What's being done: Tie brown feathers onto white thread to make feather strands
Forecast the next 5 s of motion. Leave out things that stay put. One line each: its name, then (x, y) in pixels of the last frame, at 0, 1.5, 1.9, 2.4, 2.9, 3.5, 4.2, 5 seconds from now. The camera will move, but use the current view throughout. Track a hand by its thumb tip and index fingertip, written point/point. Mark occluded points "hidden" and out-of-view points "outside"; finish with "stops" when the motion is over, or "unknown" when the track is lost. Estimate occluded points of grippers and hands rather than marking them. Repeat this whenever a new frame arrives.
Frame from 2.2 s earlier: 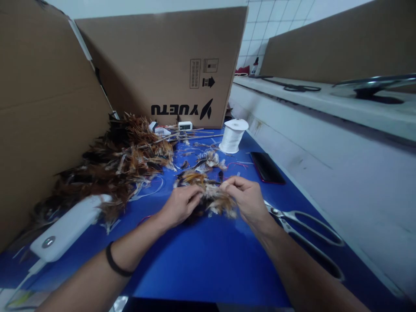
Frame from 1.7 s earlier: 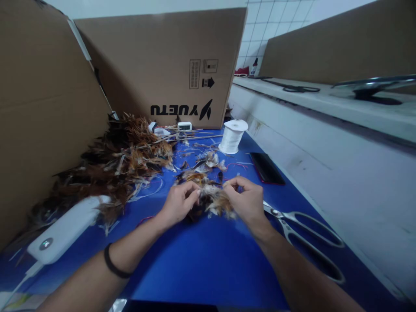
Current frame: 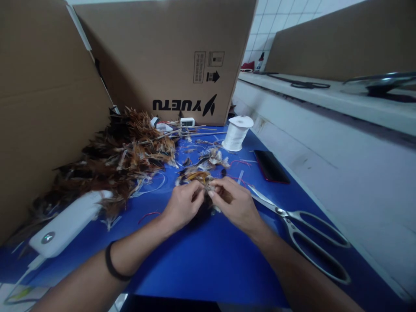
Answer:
right hand: (212, 193)/(209, 186) (218, 192)/(211, 186) (224, 185)/(219, 189) (217, 193)/(214, 199) (229, 186)/(223, 190) (217, 193)/(213, 194) (214, 196)/(207, 182) (219, 184)/(222, 197)

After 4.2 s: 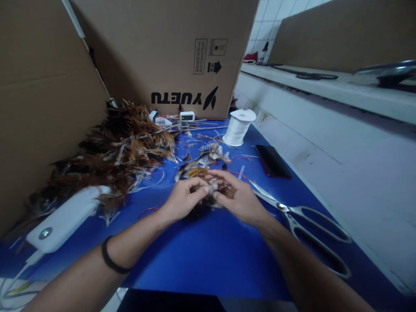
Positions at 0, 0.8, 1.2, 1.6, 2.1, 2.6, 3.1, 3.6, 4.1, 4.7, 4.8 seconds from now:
small brown feather bunch: (210, 193) (210, 193) (212, 192) (211, 190) (210, 192) (209, 197) (209, 202) (209, 200) (206, 201) (210, 200) (209, 199)
left hand: (209, 189)/(209, 194) (209, 188)/(206, 196) (209, 190)/(209, 193) (206, 191)/(210, 190) (207, 189)/(209, 192) (206, 192)/(209, 195) (207, 192)/(209, 196) (208, 191)/(208, 197) (205, 192)/(208, 197) (213, 195)/(217, 198) (210, 190)/(214, 192)
right hand: (215, 191)/(207, 177) (220, 179)/(222, 192) (221, 177)/(219, 182) (216, 183)/(218, 193) (213, 186)/(212, 188) (213, 191)/(211, 195) (215, 191)/(214, 193) (217, 185)/(214, 192) (214, 192)/(209, 201) (217, 185)/(219, 194) (216, 187)/(218, 196)

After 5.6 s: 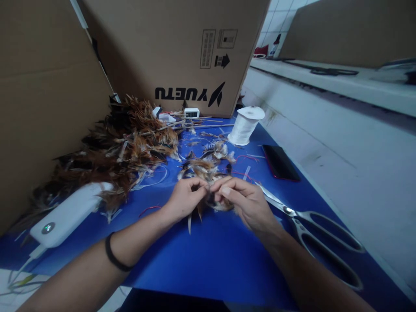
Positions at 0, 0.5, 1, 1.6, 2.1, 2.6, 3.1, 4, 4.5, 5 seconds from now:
small brown feather bunch: (207, 198) (212, 201) (211, 205) (209, 210) (210, 208) (209, 204) stops
left hand: (209, 188)/(209, 194) (219, 197)/(217, 202) (214, 194)/(214, 197) (210, 196)/(212, 202) (212, 193)/(211, 200) (216, 193)/(213, 201) (206, 194)/(205, 203) (208, 191)/(210, 201) (210, 190)/(211, 195) (210, 189)/(208, 194)
right hand: (223, 189)/(221, 195) (230, 180)/(233, 186) (217, 190)/(220, 196) (218, 199)/(218, 205) (218, 196)/(219, 201) (216, 197)/(212, 185) (219, 194)/(217, 199) (218, 192)/(216, 195) (216, 194)/(214, 201) (215, 192)/(213, 199)

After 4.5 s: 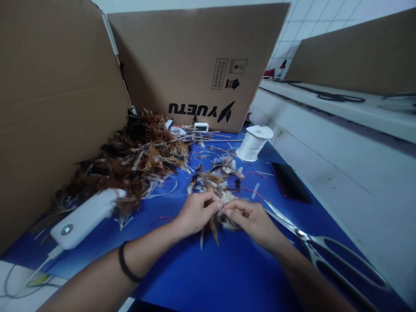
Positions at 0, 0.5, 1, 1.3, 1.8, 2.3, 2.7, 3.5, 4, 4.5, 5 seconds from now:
small brown feather bunch: (218, 216) (219, 217) (220, 215) (217, 216) (213, 210) (217, 216) (215, 221) (216, 226) stops
large silver scissors: (302, 235) (302, 235) (302, 235) (302, 235) (309, 242) (300, 263) (284, 254) (270, 250) (267, 249) (263, 253) (261, 254)
left hand: (221, 205)/(222, 211) (221, 204)/(219, 208) (220, 208)/(228, 206) (216, 204)/(223, 205) (217, 198)/(215, 197) (226, 205)/(221, 201) (228, 209)/(226, 214) (229, 218)/(233, 224) (229, 218)/(230, 226) (235, 219)/(227, 221) (234, 218)/(227, 222)
right hand: (227, 210)/(224, 216) (226, 208)/(223, 214) (232, 206)/(227, 210) (285, 223)/(275, 215) (326, 259)/(325, 252) (300, 287)/(299, 253) (301, 277)/(290, 246) (285, 272)/(276, 245) (283, 273)/(274, 247) (266, 281)/(258, 251) (268, 285)/(255, 251)

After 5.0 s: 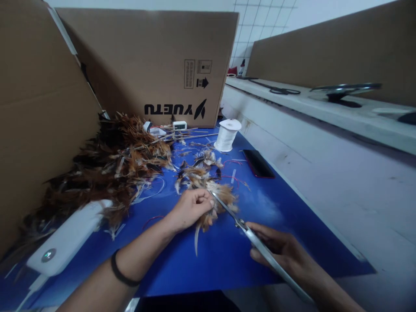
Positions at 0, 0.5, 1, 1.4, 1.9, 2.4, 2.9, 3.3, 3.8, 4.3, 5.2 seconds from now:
small brown feather bunch: (207, 215) (208, 216) (209, 217) (208, 217) (208, 217) (212, 212) (214, 203) (215, 199) (202, 194) (203, 197) (136, 144)
large silver scissors: (242, 225) (242, 225) (243, 225) (242, 224) (242, 226) (266, 205) (266, 201) (270, 201) stops
left hand: (218, 203)/(214, 207) (217, 204)/(212, 210) (217, 205)/(214, 210) (216, 207)/(217, 209) (218, 206)/(213, 212) (216, 200)/(214, 198) (213, 193)/(210, 197) (211, 192)/(209, 194) (200, 187)/(204, 186) (199, 191)/(205, 192) (140, 158)/(140, 156)
right hand: (250, 249)/(239, 226) (250, 251)/(242, 225) (247, 246)/(244, 224) (247, 245)/(244, 221) (246, 245)/(242, 224) (274, 219)/(274, 206) (280, 215)/(277, 201) (231, 202)/(226, 195) (211, 184)/(203, 189) (211, 187)/(205, 191) (217, 180)/(215, 173)

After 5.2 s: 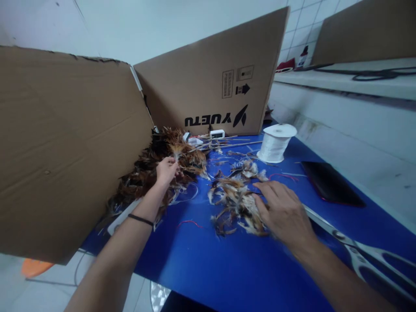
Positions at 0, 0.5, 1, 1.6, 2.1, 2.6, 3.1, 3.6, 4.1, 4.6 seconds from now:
small brown feather bunch: (176, 153) (177, 158) (184, 152) hidden hidden hidden hidden hidden hidden hidden
left hand: (178, 164)/(179, 162) (179, 171)/(180, 173) (180, 152)/(179, 152) (201, 187)/(205, 186) (212, 203)/(214, 198) (228, 213)/(231, 209) (271, 278)/(283, 283) outside (259, 271)/(266, 270) (240, 225)/(243, 222)
right hand: (256, 195)/(254, 187) (254, 196)/(251, 194) (250, 200)/(249, 195) (255, 200)/(250, 199) (272, 186)/(262, 182) (306, 176)/(299, 169) (308, 180)/(301, 178) (260, 222)/(256, 225) (253, 223)/(253, 229) (259, 228)/(256, 233)

